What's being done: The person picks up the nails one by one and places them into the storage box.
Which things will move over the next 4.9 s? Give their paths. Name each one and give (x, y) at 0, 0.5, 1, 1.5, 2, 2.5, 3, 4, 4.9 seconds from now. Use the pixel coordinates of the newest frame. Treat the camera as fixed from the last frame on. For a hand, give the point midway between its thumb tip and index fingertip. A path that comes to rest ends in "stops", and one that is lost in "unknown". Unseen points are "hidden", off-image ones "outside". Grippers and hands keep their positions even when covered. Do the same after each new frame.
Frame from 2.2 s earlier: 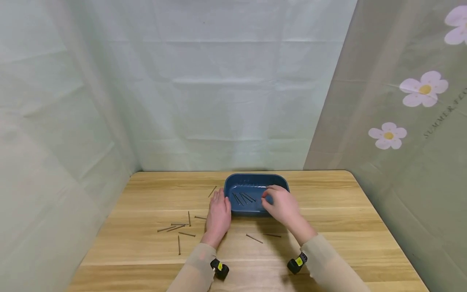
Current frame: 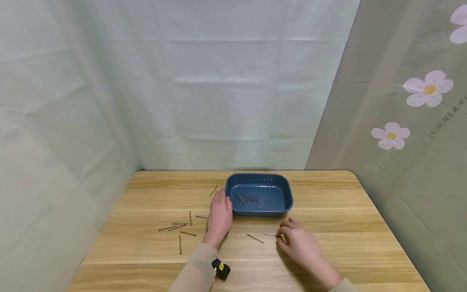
long metal nail: (274, 235) (274, 235) (274, 235) (272, 236) (273, 236) (274, 238) (279, 240) (275, 232) (269, 216)
right hand: (270, 238) (270, 237) (269, 237) (271, 238) (273, 238) (274, 239) (279, 238) (273, 231) (269, 220)

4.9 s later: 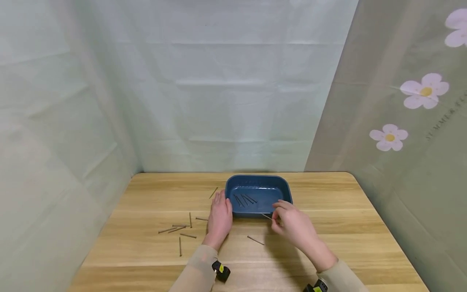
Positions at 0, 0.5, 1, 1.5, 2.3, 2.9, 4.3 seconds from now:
long metal nail: (269, 217) (266, 207) (263, 200) (257, 197) stops
right hand: (269, 221) (265, 211) (260, 204) (254, 203) (252, 202) (250, 202) (251, 196)

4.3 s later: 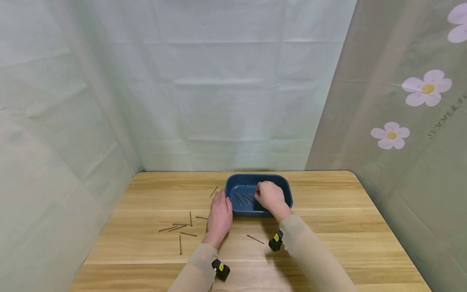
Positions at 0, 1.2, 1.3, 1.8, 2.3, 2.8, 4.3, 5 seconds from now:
right hand: (251, 195) (251, 204) (251, 204) (255, 208) (258, 213) (260, 218) (252, 237) (250, 239)

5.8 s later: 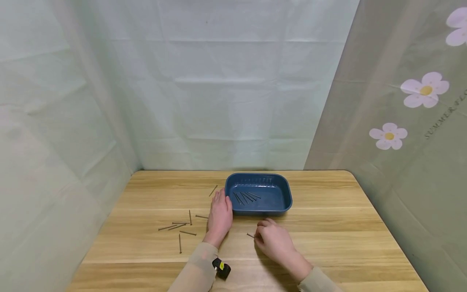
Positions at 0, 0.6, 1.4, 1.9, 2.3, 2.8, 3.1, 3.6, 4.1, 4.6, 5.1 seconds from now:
long metal nail: (254, 238) (254, 238) (254, 238) (254, 238) (254, 238) (257, 234) (258, 233) (259, 231) (262, 225) (264, 219) (269, 212)
right hand: (250, 239) (252, 238) (252, 235) (252, 234) (253, 235) (256, 235) (257, 235) (257, 234) (260, 228) (262, 223) (266, 216)

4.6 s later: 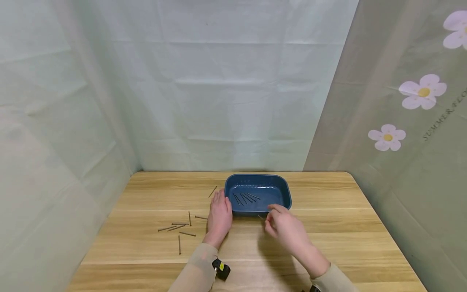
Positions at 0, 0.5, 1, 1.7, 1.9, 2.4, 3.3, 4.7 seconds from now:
long metal nail: (263, 220) (268, 213) (271, 208) (269, 203) (269, 202) (268, 199) (263, 195) (260, 196)
right hand: (262, 224) (265, 216) (267, 210) (265, 205) (265, 205) (264, 204) (260, 201) (257, 199)

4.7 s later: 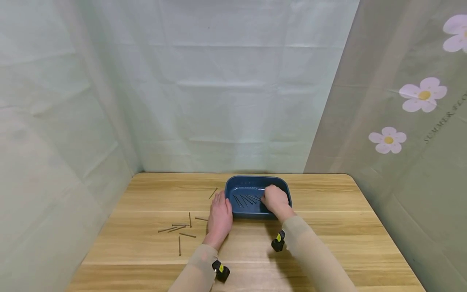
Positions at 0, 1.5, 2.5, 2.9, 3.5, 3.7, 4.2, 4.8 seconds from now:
left hand: (217, 196) (218, 196) (218, 195) (217, 193) (194, 188) (189, 188) (201, 195) (201, 195)
right hand: (257, 200) (277, 190) (282, 197) (283, 197) unknown

